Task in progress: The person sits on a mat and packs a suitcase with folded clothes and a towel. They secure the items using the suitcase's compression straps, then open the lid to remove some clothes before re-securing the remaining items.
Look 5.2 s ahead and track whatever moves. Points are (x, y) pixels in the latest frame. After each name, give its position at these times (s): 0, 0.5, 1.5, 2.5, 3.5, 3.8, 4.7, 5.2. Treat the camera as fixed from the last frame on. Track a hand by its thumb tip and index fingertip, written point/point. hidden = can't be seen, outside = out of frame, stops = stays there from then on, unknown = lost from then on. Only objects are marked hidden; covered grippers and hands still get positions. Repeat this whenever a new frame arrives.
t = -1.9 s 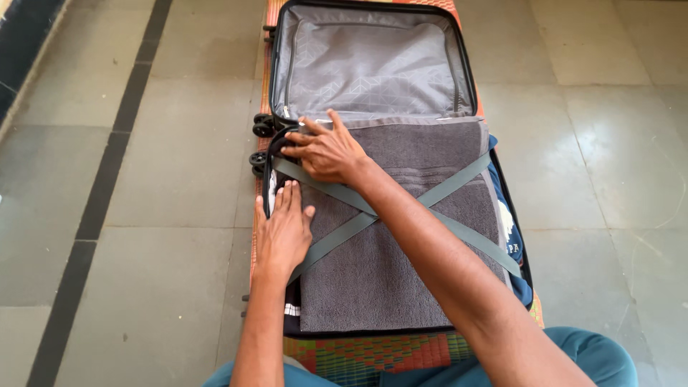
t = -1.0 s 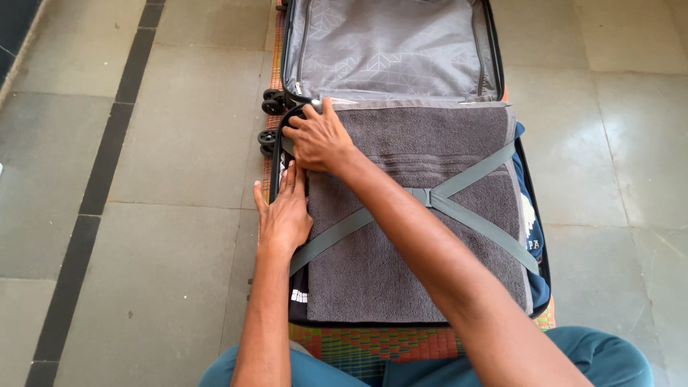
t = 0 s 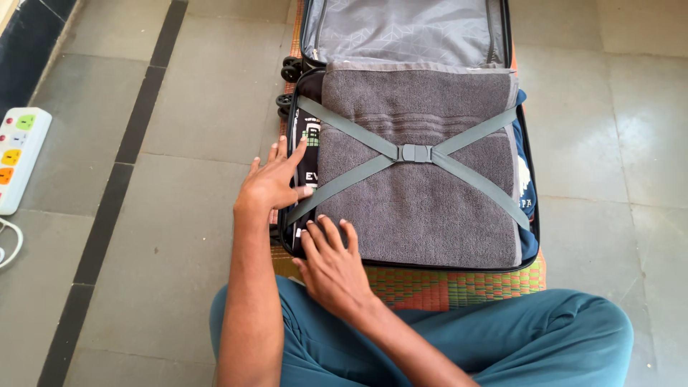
left hand: (310, 193)/(303, 138) (321, 182)/(320, 173) (311, 201)/(305, 194) (311, 196)/(308, 182) (475, 240)/(508, 227) (520, 211)/(525, 204) (537, 213)/(540, 210) (516, 259)/(542, 219)
right hand: (298, 262)/(304, 232) (295, 261)/(304, 234) (294, 273)/(292, 238) (303, 271)/(296, 250) (535, 258)/(538, 233) (531, 258)/(534, 228) (526, 267)/(541, 247) (525, 265)/(536, 250)

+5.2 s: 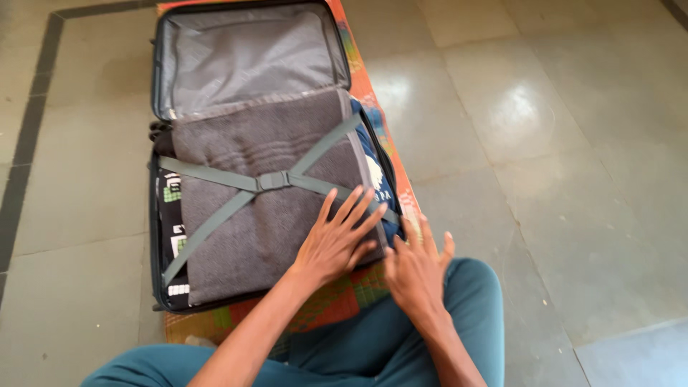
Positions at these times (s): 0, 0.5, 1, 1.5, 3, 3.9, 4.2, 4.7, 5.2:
left hand: (376, 244)/(381, 204) (304, 207)/(285, 167) (286, 135)/(275, 121) (291, 102)/(279, 79) (259, 74)/(251, 69) (230, 181)/(217, 153) (222, 181)/(206, 151) (266, 210)/(249, 179) (262, 208)/(252, 184)
right hand: (390, 247)/(398, 231) (348, 189)/(354, 153) (349, 189)/(354, 153) (348, 193)/(357, 159) (346, 192)/(352, 156) (268, 174)/(270, 136) (271, 177)/(275, 141) (291, 214)/(298, 173) (291, 221)/(299, 181)

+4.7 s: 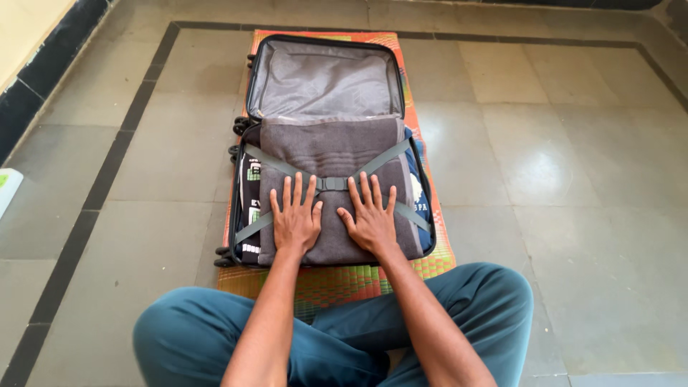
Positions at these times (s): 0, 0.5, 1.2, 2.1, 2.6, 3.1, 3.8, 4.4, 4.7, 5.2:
wheeled suitcase with grey-lined lid: (329, 140) (329, 140) (329, 140) (325, 143) (335, 144) (336, 139) (344, 136) (330, 145) (328, 121) (320, 118)
left hand: (320, 203)/(312, 176) (316, 202)/(311, 181) (317, 196)/(308, 174) (315, 197)/(306, 176) (322, 196)/(313, 175) (293, 138)/(278, 116) (292, 137)/(277, 118) (291, 147)/(279, 128) (293, 147)/(281, 130) (294, 140)/(281, 122)
right hand: (340, 209)/(352, 178) (341, 215)/(353, 184) (340, 108)/(333, 100) (330, 101)/(326, 99) (257, 118)/(262, 116) (270, 98)/(271, 97) (318, 43)/(322, 40) (406, 92)/(409, 92) (330, 88)/(333, 76) (342, 79)/(344, 80)

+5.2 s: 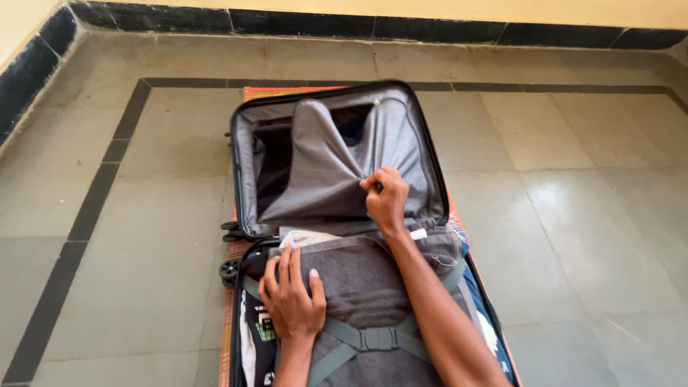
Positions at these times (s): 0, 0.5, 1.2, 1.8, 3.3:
wheeled suitcase with grey-lined lid: (344, 236) (358, 242) (354, 211) (406, 309) (410, 323)
left hand: (312, 274)/(294, 249) (311, 137)/(307, 115) (339, 45)/(350, 38) (413, 167)/(420, 161) (495, 290)/(543, 231)
right hand: (367, 181)/(370, 184) (386, 207)/(385, 206) (383, 223)/(385, 216) (492, 229)/(519, 212) (540, 280)/(534, 274)

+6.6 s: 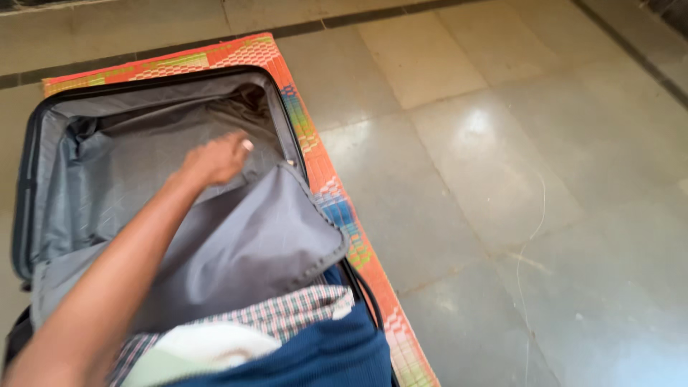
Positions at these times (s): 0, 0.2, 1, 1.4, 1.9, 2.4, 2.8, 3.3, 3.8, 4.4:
blue and cream sweatshirt: hidden outside outside outside outside outside (623, 352) (467, 266) (464, 265) (503, 300)
left hand: (247, 148)/(241, 136) (240, 268)/(250, 236) outside outside outside outside (423, 261)/(452, 251) outside outside outside

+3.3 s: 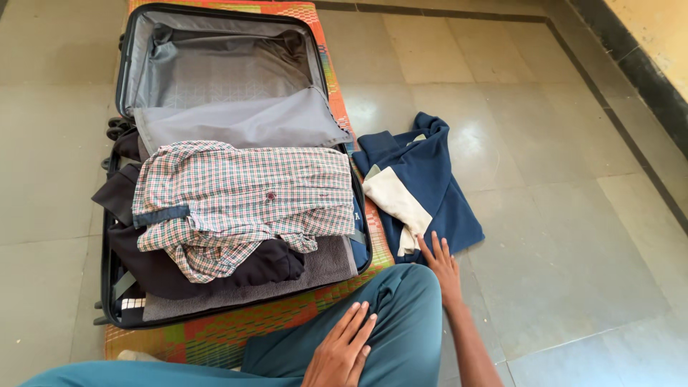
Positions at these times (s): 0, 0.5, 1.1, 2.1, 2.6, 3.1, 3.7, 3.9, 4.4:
blue and cream sweatshirt: (421, 188) (420, 199) (439, 200) (432, 230) stops
plaid shirt: (245, 202) (245, 202) (245, 202) (262, 208) (309, 249) (354, 286) (477, 171) (429, 209) (429, 209)
left hand: (367, 345)/(373, 316) (365, 343)/(372, 315) (367, 336)/(375, 318) (374, 349)/(382, 322) (315, 274)/(339, 259) (313, 226)/(337, 216) (410, 180)/(419, 184) (377, 293)/(388, 284) (175, 262)/(150, 218)
right hand: (416, 264)/(424, 235) (462, 201)/(461, 196) (490, 164)/(497, 157) (346, 191)/(367, 172) (388, 257)/(394, 226) (408, 362)/(416, 330) (514, 256)/(516, 236) (465, 263)/(498, 248) (405, 231)/(406, 212)

